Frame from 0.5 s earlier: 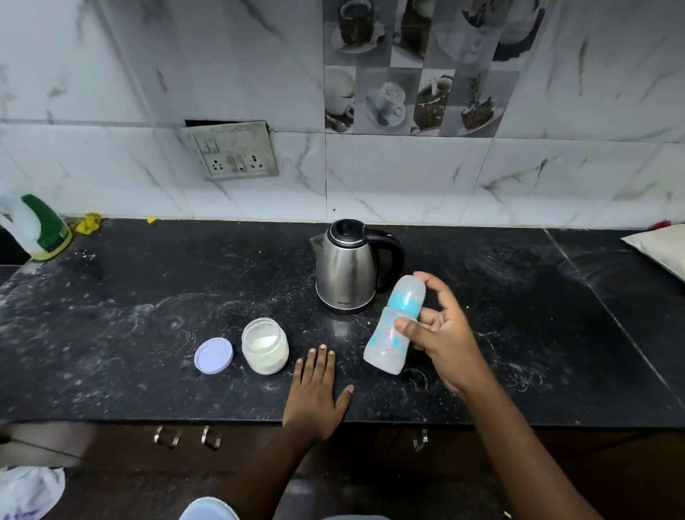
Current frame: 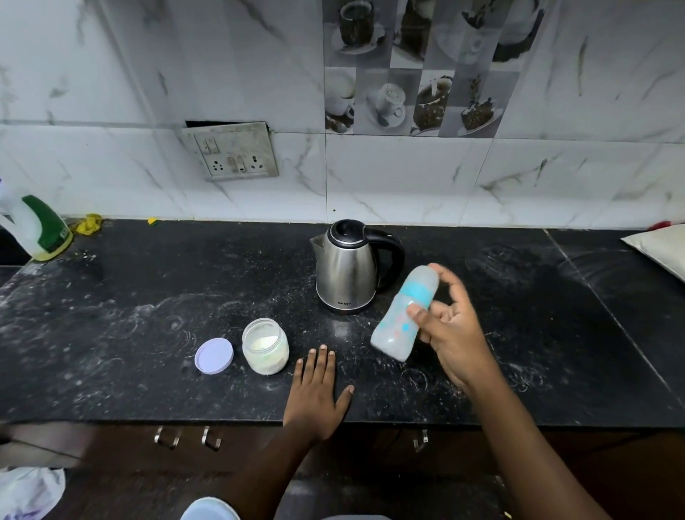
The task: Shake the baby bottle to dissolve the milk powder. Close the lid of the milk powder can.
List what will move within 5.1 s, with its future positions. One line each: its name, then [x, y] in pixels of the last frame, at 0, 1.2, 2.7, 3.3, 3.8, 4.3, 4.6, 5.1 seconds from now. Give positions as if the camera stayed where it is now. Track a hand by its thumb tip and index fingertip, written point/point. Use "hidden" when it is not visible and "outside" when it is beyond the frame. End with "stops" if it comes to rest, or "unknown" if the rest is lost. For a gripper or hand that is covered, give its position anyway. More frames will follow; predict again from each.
baby bottle with teal collar: [406, 313] [399, 320] [383, 339] stops
left hand: [349, 387]/[329, 351] [349, 386]/[328, 350] [349, 386]/[329, 350] [349, 386]/[328, 350] [351, 381]/[330, 346] [251, 302]/[232, 282] [228, 349]/[210, 320] [226, 350]/[211, 330]
right hand: [405, 307]/[428, 269] [400, 314]/[421, 273] [372, 350]/[387, 306] [373, 358]/[389, 313] [381, 348]/[407, 314] [331, 349]/[343, 313] [281, 369]/[304, 314] [247, 374]/[272, 314]

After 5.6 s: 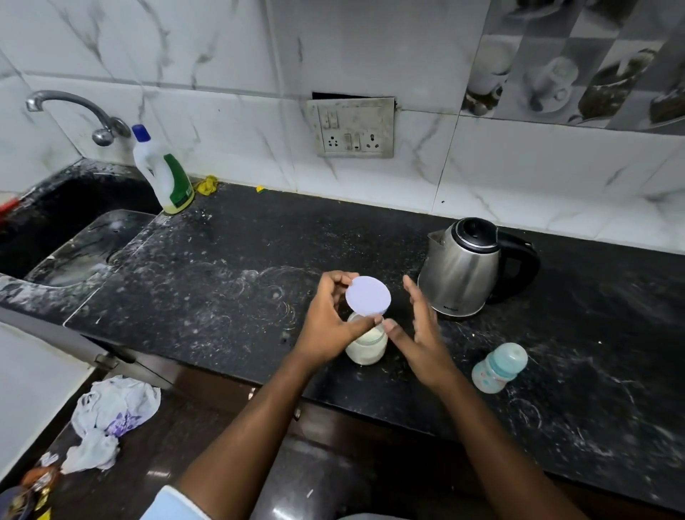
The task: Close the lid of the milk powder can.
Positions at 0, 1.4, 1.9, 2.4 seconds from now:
round lavender lid: [368, 295] [363, 323] stops
left hand: [379, 317]/[352, 282] [372, 359]/[355, 319] stops
right hand: [382, 320]/[404, 277] [342, 340]/[367, 306] [359, 348]/[357, 305] [363, 350]/[353, 302]

